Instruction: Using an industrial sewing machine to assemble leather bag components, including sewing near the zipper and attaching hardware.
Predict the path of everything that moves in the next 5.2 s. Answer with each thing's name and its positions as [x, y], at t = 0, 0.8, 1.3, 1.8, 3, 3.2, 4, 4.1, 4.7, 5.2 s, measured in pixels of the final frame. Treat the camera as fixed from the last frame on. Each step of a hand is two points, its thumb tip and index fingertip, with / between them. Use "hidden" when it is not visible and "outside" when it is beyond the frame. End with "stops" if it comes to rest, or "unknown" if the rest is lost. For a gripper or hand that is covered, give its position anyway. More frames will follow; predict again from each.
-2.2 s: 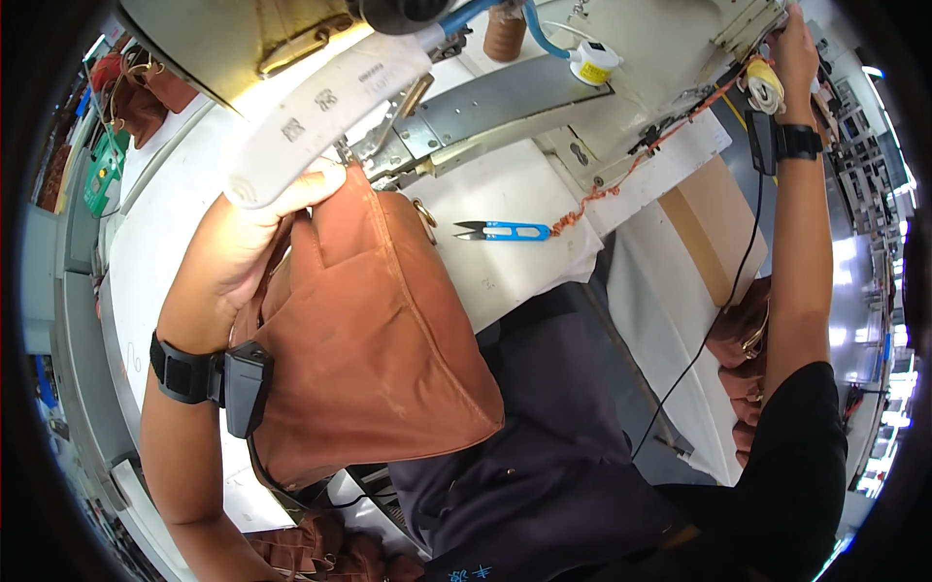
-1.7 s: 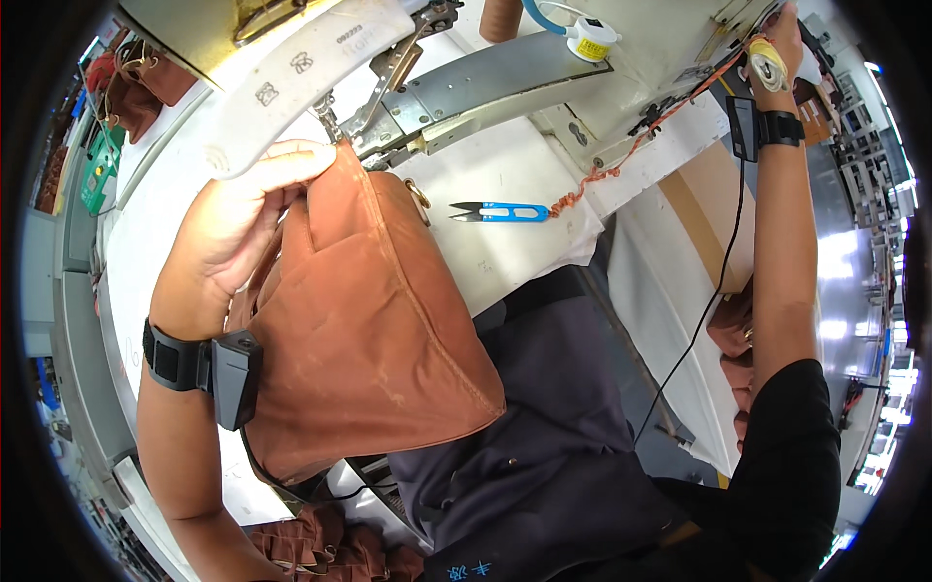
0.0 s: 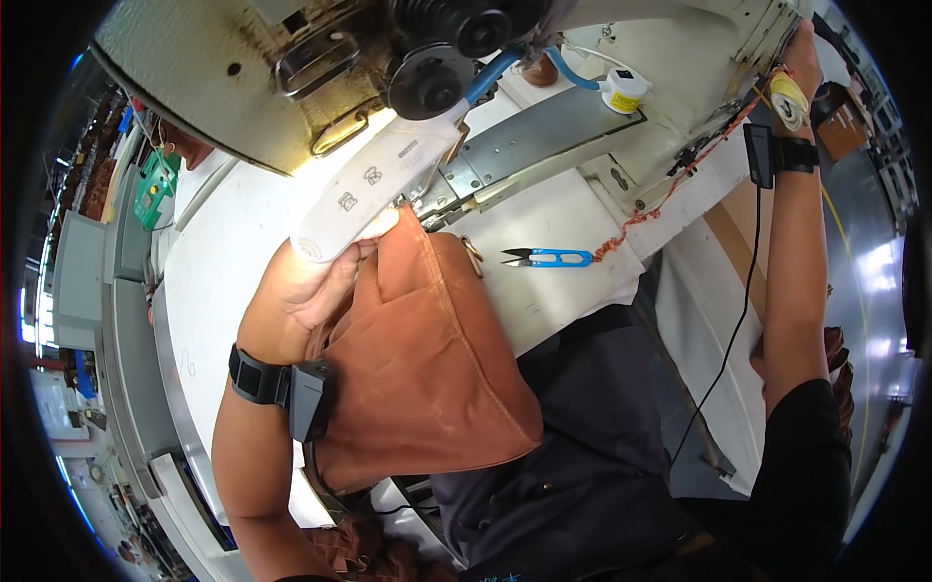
brown leather bag: [422, 356] [420, 364] [420, 366] [426, 356] [438, 355] [441, 350] [439, 339] [442, 336] [451, 334] [451, 340]
left hand: [363, 215]/[373, 189] [371, 215]/[386, 209] [357, 214]/[372, 212] [358, 213]/[370, 221] [421, 261]/[396, 248] [419, 243]/[402, 227] [414, 227]/[378, 233] [414, 225]/[383, 228] [423, 216]/[401, 221] [409, 220]/[384, 224]
right hand: [773, 23]/[787, 20] [796, 25]/[764, 13] unknown

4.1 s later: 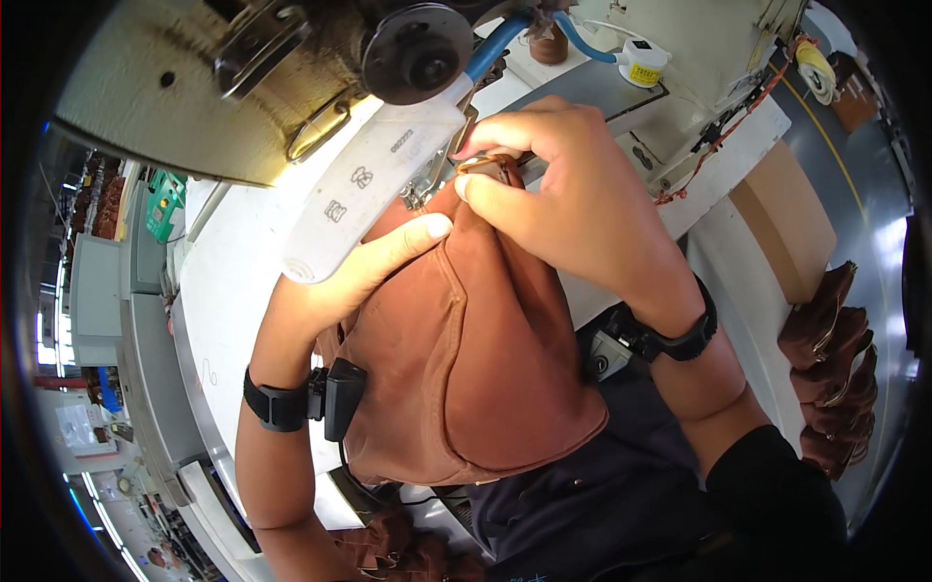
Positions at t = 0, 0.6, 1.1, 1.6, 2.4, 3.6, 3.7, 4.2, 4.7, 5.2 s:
brown leather bag: [466, 338] [475, 336] [476, 341] [473, 336] [471, 337] [452, 347] [354, 325] [353, 260] [351, 268] [334, 278]
hinged metal sewing guide: [456, 143] [456, 143] [456, 143] [456, 143] [456, 143] [456, 143] [456, 143] [456, 143] [456, 143] [418, 147]
left hand: [429, 218]/[396, 223] [439, 209]/[415, 215] [424, 214]/[397, 219] [420, 216]/[398, 219] [423, 211]/[397, 219] [286, 417]/[277, 398] [214, 381]/[199, 350] [396, 303]/[377, 237] [410, 286]/[403, 224] [424, 271]/[414, 218]
right hand: [483, 168]/[490, 154] [485, 171]/[491, 178] [454, 181]/[466, 147] [445, 176]/[456, 153] [446, 178]/[458, 165] [494, 248]/[505, 182] [485, 285]/[484, 228] [417, 282]/[442, 291] [449, 290]/[452, 289] [455, 174]/[486, 214]

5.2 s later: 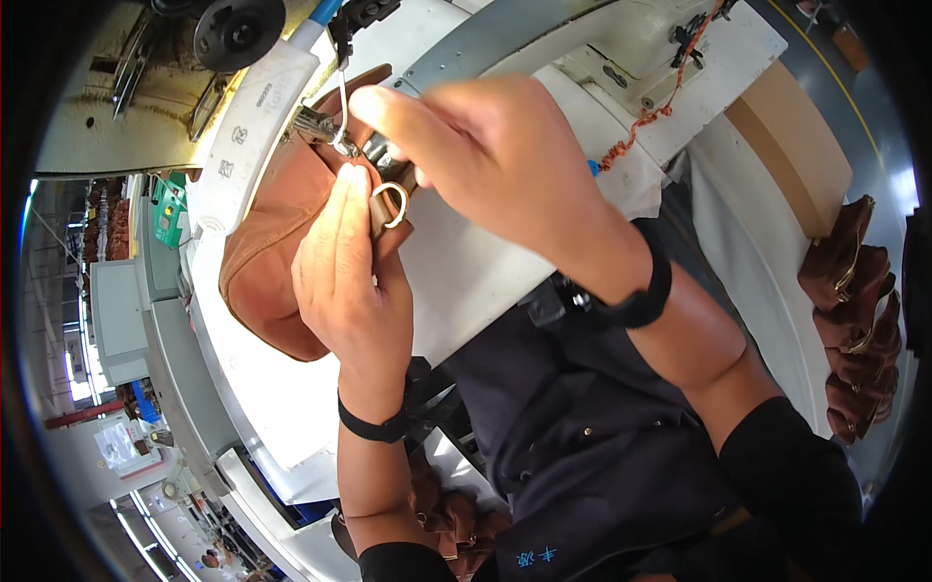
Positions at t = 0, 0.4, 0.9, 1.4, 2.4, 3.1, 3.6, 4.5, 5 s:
brown leather bag: [299, 240] [310, 225] [325, 221] [326, 209] [316, 211] [314, 210] [313, 202] [305, 202] [303, 212]
hinged metal sewing guide: [344, 102] [367, 81] stops
left hand: [388, 221]/[362, 170] [384, 239]/[354, 187] [414, 243]/[359, 186] [407, 241]/[349, 191] [392, 226]/[349, 178] [389, 214]/[343, 169] [390, 207]/[344, 165] [371, 200]/[339, 157] [402, 129]/[341, 163]
right hand: [383, 118]/[431, 152] [440, 179]/[438, 175] [411, 239]/[375, 201] [415, 220]/[378, 196] [419, 207]/[378, 193] [424, 192]/[414, 192] [409, 189]/[423, 182] [403, 184]/[419, 179] [396, 172]/[409, 170]

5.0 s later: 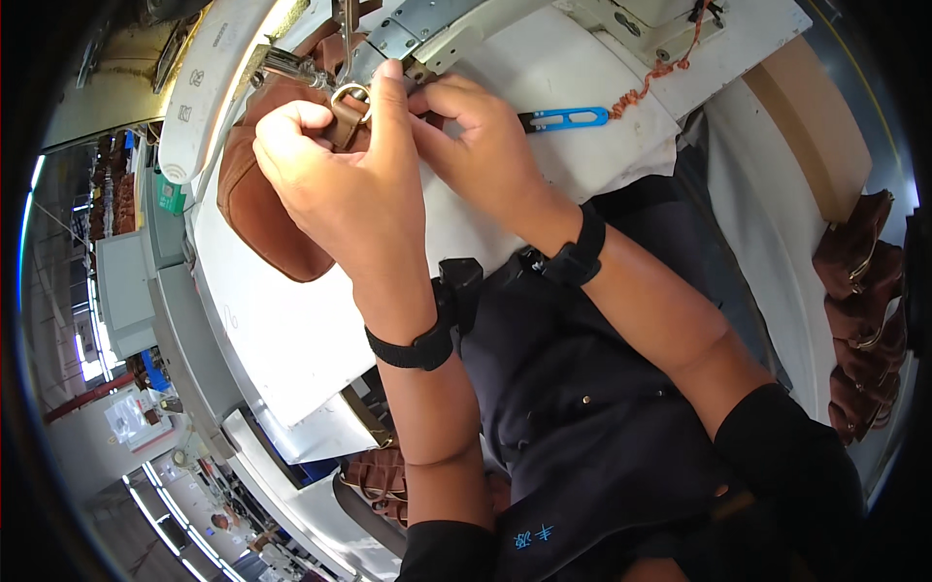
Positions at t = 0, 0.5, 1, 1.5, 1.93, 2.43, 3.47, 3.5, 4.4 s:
brown leather bag: [291, 167] [306, 154] [302, 144] [298, 150] [306, 142] [302, 142] [305, 136] [304, 137] [311, 129]
left hand: [394, 76]/[330, 115] [346, 153]/[310, 127] [359, 151]/[318, 129] [362, 148]/[318, 125] [344, 147]/[329, 124] [348, 142]/[329, 124] [330, 128]/[345, 123] [329, 128]/[346, 125] [350, 139]/[316, 107]
right hand: [388, 122]/[404, 119] [391, 145]/[396, 132] [394, 139]/[400, 134] [396, 148]/[400, 133] [396, 146]/[401, 135] [390, 144]/[397, 138] [370, 131]/[396, 114] [370, 132]/[395, 113] [390, 132]/[413, 128]

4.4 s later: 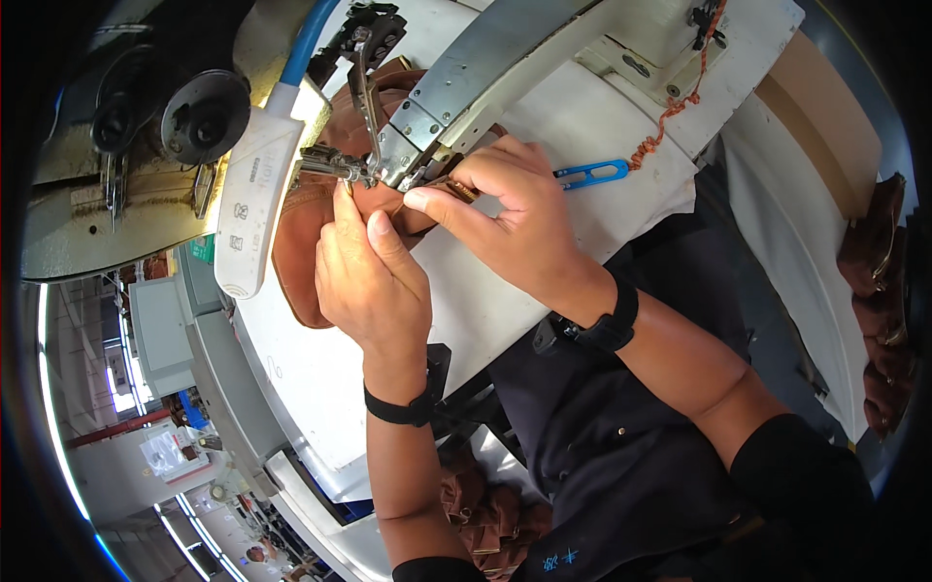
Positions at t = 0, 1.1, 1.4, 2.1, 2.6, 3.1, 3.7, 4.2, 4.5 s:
brown leather bag: [342, 204] [346, 198] [349, 200] [353, 180] [353, 207] [346, 223] [346, 214] stops
left hand: [380, 211]/[343, 179] [431, 232]/[380, 199] [434, 234]/[382, 198] [434, 225]/[377, 196] [433, 241]/[384, 208] [400, 241]/[384, 195] [395, 233]/[393, 185] stops
right hand: [419, 203]/[440, 197] [435, 194]/[451, 194] [434, 184]/[451, 193] [428, 194]/[459, 216] [427, 198]/[477, 227] [412, 169]/[427, 212] [427, 136]/[450, 145] [390, 130]/[427, 169] [390, 137]/[386, 115]

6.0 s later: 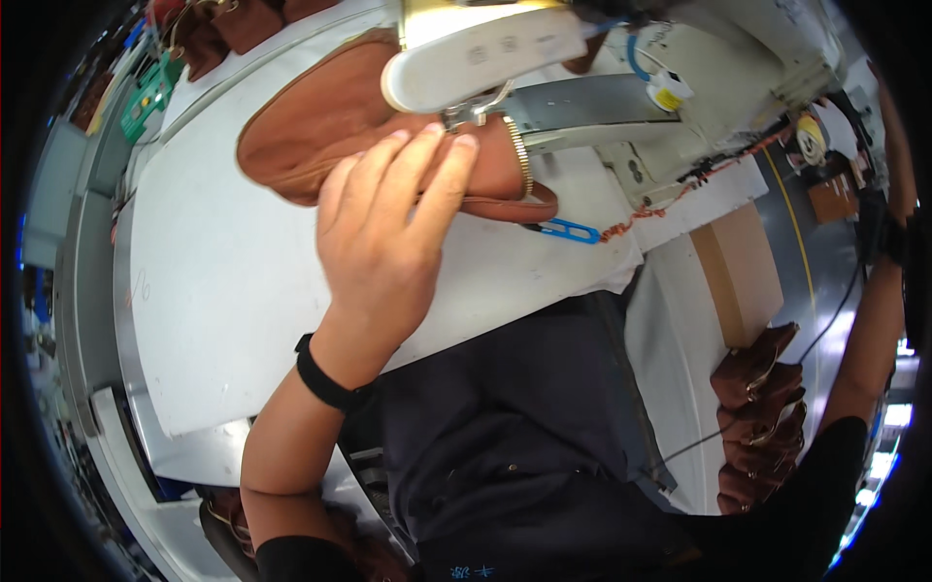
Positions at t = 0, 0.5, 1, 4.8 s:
brown leather bag: [379, 131] [380, 127] [395, 136] [457, 107]
left hand: [436, 188]/[459, 141] [429, 172]/[464, 131] [424, 170]/[459, 132] [445, 179]/[347, 102]

